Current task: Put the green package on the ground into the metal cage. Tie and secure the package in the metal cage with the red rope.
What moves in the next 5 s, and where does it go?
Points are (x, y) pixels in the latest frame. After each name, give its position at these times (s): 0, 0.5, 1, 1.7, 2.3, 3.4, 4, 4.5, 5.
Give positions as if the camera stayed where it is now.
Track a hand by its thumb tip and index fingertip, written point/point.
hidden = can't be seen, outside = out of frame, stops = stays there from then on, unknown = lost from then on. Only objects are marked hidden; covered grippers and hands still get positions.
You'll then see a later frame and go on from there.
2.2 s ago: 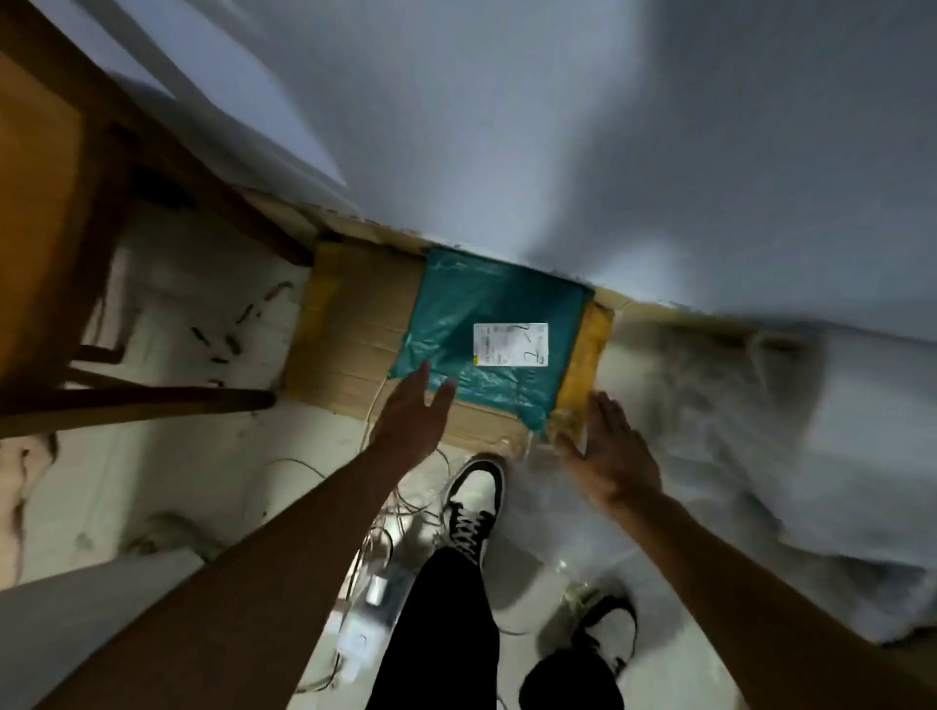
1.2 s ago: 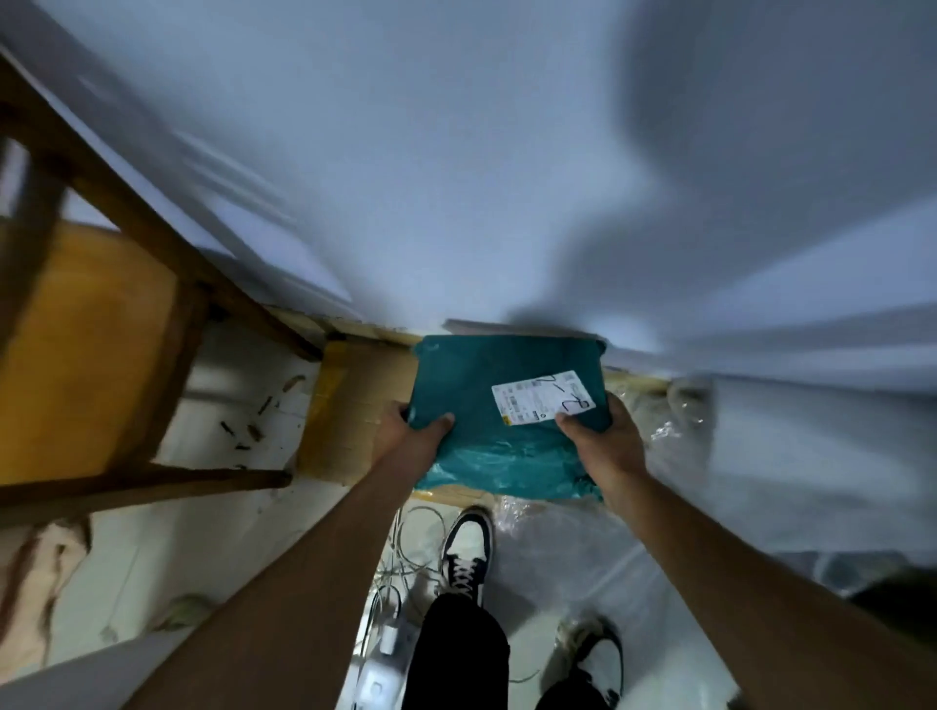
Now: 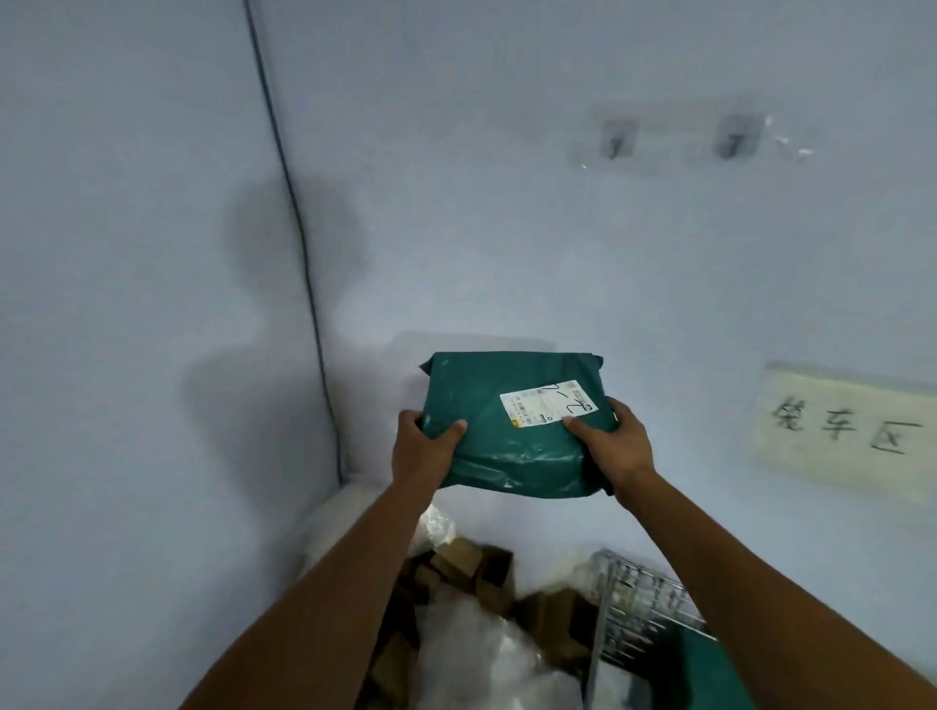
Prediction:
green package with white label: (515, 423) (842, 644) outside outside outside stops
left hand: (467, 421)/(433, 420) (790, 649)/(748, 628) outside outside outside outside unknown
right hand: (567, 419)/(596, 399) (921, 685)/outside outside outside outside outside unknown

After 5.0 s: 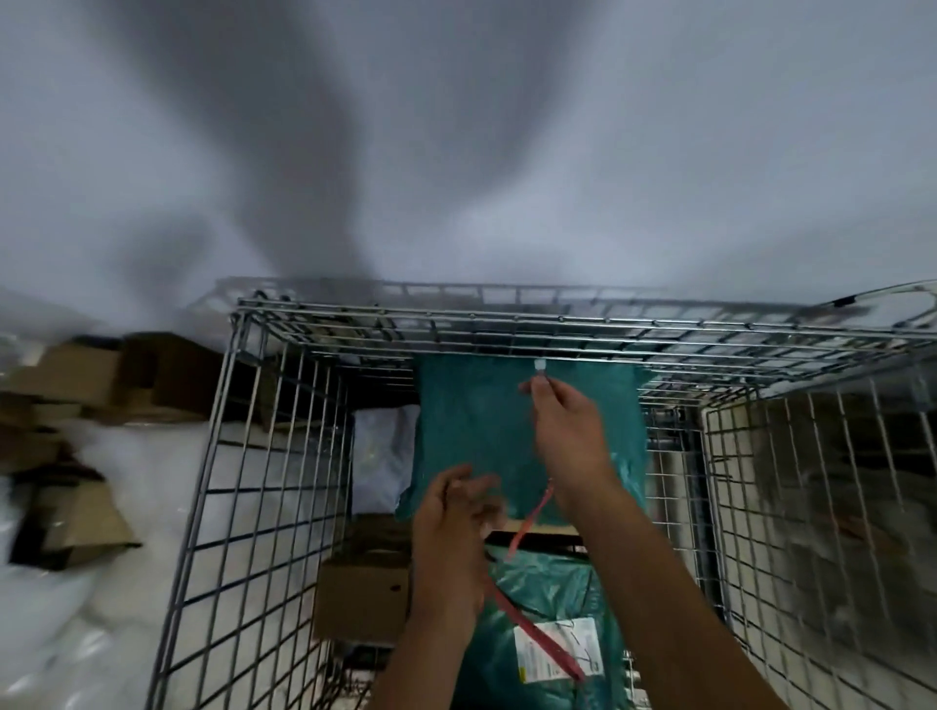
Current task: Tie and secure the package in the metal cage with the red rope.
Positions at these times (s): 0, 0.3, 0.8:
red rope: (515, 564) (504, 593) (478, 568)
left hand: (466, 478)/(482, 466) (453, 398)/(463, 382) (459, 343)/(471, 344)
right hand: (540, 379)/(516, 394) (498, 350)/(495, 368) (488, 342)/(489, 339)

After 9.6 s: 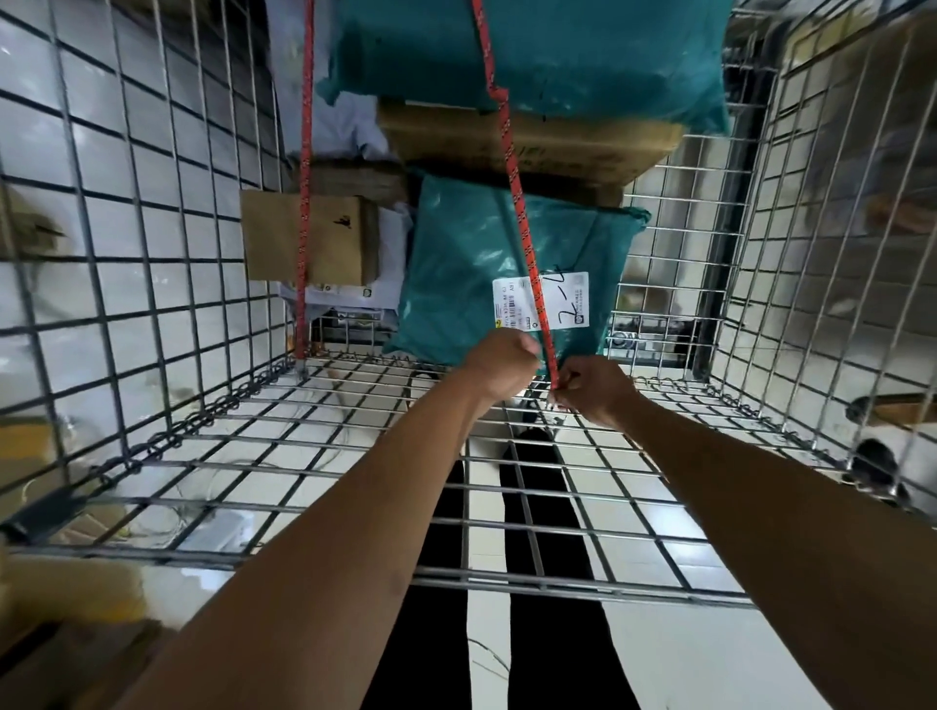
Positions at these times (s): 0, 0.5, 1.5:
left hand: (525, 362)/(543, 368) (531, 362)/(540, 348) (494, 310)/(503, 341)
right hand: (555, 405)/(561, 395) (548, 394)/(553, 388) (553, 346)/(576, 378)

